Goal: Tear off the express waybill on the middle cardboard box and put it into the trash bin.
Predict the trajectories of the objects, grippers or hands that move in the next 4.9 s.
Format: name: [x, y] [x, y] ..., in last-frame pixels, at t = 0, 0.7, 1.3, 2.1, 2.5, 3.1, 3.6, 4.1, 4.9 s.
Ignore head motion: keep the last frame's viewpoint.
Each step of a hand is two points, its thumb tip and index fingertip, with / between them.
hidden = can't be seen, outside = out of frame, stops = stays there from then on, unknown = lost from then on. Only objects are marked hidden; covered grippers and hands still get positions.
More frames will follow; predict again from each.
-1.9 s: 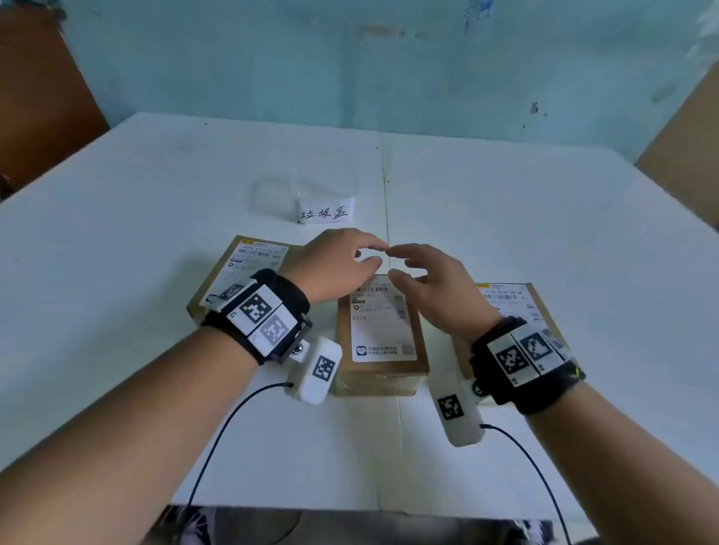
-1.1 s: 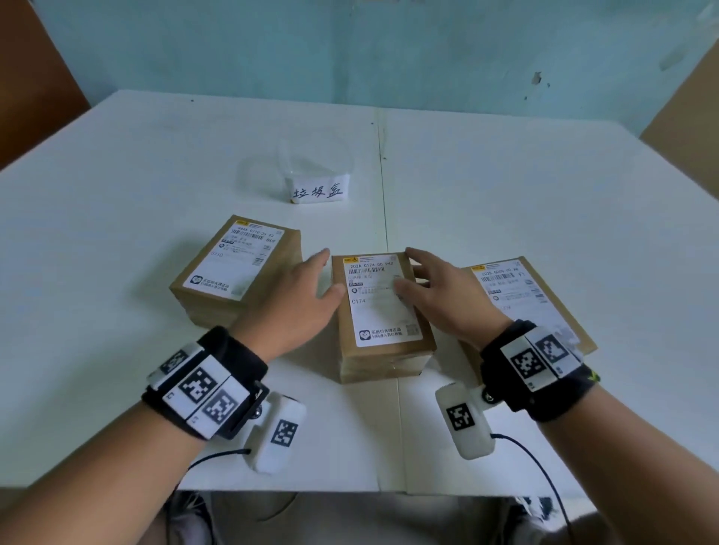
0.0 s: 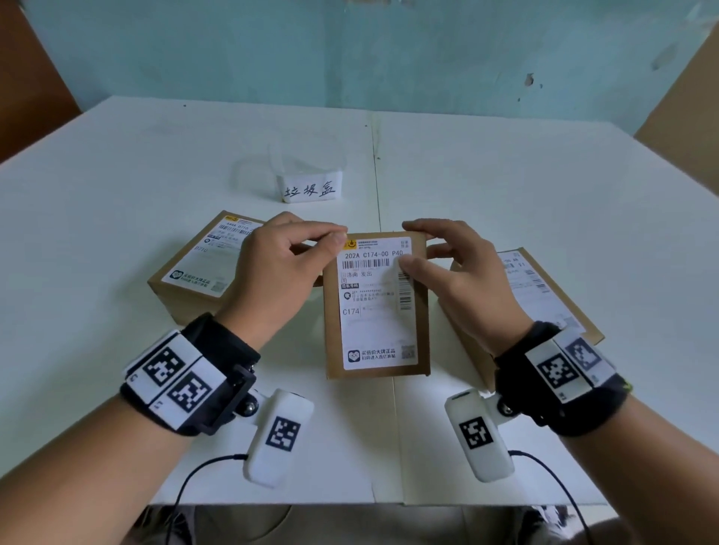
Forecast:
brown cardboard box: [376, 305] [374, 280] [391, 275] [379, 309] [396, 304] [408, 312] [406, 337] [412, 335] [410, 332]
white express waybill: [377, 302] [375, 278] [404, 284] [378, 310] [399, 308] [422, 315] [419, 341] [423, 338] [426, 335]
left hand: [336, 233]/[342, 225] [353, 246]/[332, 226] [396, 284]/[349, 215] [360, 230]/[360, 218] [387, 282]/[369, 223] [408, 297]/[388, 226] [394, 302]/[381, 237] [409, 310]/[370, 234] [407, 302]/[376, 232]
right hand: [402, 256]/[403, 225] [409, 238]/[408, 221] [415, 240]/[406, 216] [417, 270]/[406, 251] [416, 251]/[415, 233] [400, 252]/[405, 232] [390, 271]/[401, 252] [401, 268]/[405, 249] [400, 265]/[404, 250]

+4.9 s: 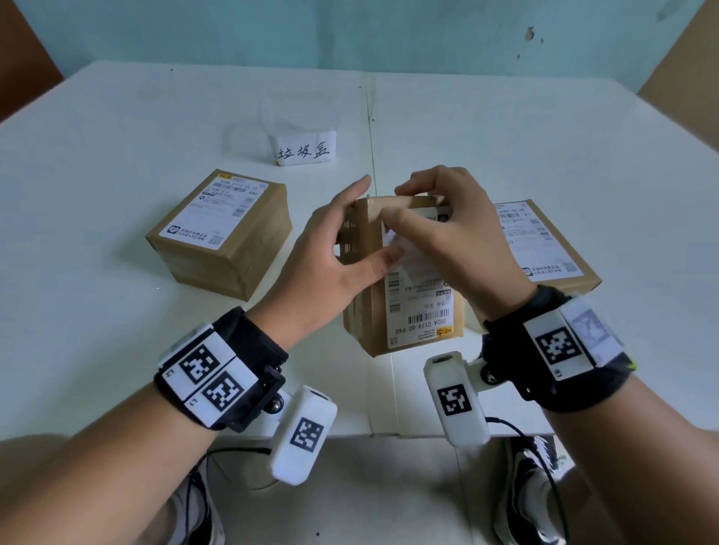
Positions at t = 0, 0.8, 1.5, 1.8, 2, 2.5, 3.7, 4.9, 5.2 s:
brown cardboard box: [402, 275] [403, 277] [403, 276] [404, 272] [403, 271] [401, 261] stops
white express waybill: [418, 278] [421, 279] [422, 278] [424, 274] [424, 275] [419, 267] stops
left hand: [399, 244]/[368, 179] [402, 253]/[372, 179] [404, 252]/[373, 180] [409, 247]/[381, 174] [409, 245]/[381, 175] [406, 238]/[383, 170] [407, 231]/[385, 160] [412, 236]/[388, 161] [409, 237]/[386, 160]
right hand: [391, 207]/[395, 193] [396, 210]/[400, 193] [395, 212]/[399, 193] [406, 209]/[406, 192] [403, 205]/[407, 192] [402, 197]/[406, 182] [405, 197]/[407, 183] [408, 200]/[411, 184] [413, 201]/[409, 184]

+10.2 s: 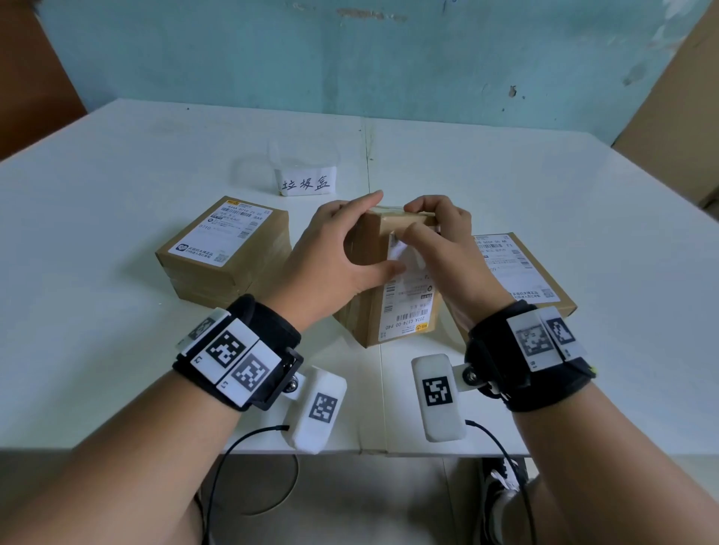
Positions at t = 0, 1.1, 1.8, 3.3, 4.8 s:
brown cardboard box: [389, 276] [384, 269] [381, 271] [382, 270] [379, 264]
white express waybill: [408, 282] [368, 269] stops
left hand: [400, 264]/[378, 189] [340, 215]/[340, 204] [329, 215]/[328, 218] [332, 213]/[328, 221] [346, 221]/[337, 212]
right hand: [406, 231]/[402, 212] [400, 223]/[413, 204] [396, 230]/[412, 210] [392, 227]/[407, 198] [398, 231]/[413, 203]

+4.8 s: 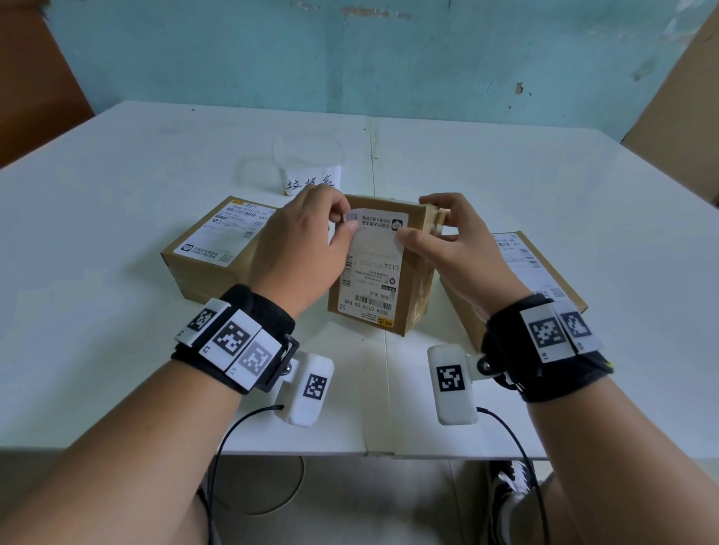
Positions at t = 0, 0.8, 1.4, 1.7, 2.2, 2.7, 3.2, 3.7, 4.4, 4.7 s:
left hand: [351, 220]/[342, 211] [344, 217]/[337, 222] [346, 216]/[339, 209] [349, 218]/[341, 214] [346, 218]/[343, 222] [347, 219]/[344, 210] [349, 220]/[339, 227] [349, 223]/[341, 233] [351, 221]/[347, 216] [352, 218]/[345, 222]
right hand: [404, 230]/[419, 202] [384, 241]/[411, 198] [386, 240]/[413, 202] [384, 241]/[409, 201] [382, 241]/[406, 201] [389, 240]/[411, 205] [389, 240]/[412, 204] [381, 240]/[408, 200] [376, 241]/[400, 201] [375, 241]/[400, 200]

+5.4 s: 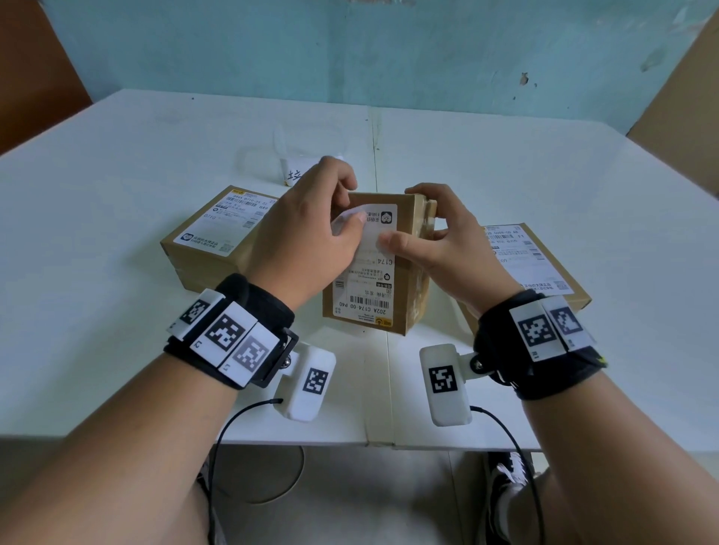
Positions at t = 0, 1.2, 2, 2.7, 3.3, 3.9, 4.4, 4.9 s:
left hand: [358, 212]/[349, 194] [366, 211]/[356, 190] [361, 214]/[359, 221] [367, 218]/[359, 196] [353, 222]/[349, 221] [350, 228]/[348, 226] [361, 224]/[355, 173] [353, 225]/[351, 224]
right hand: [376, 232]/[401, 193] [374, 233]/[397, 192] [371, 236]/[396, 190] [382, 228]/[403, 190] [364, 258]/[402, 184] [366, 254]/[402, 181] stops

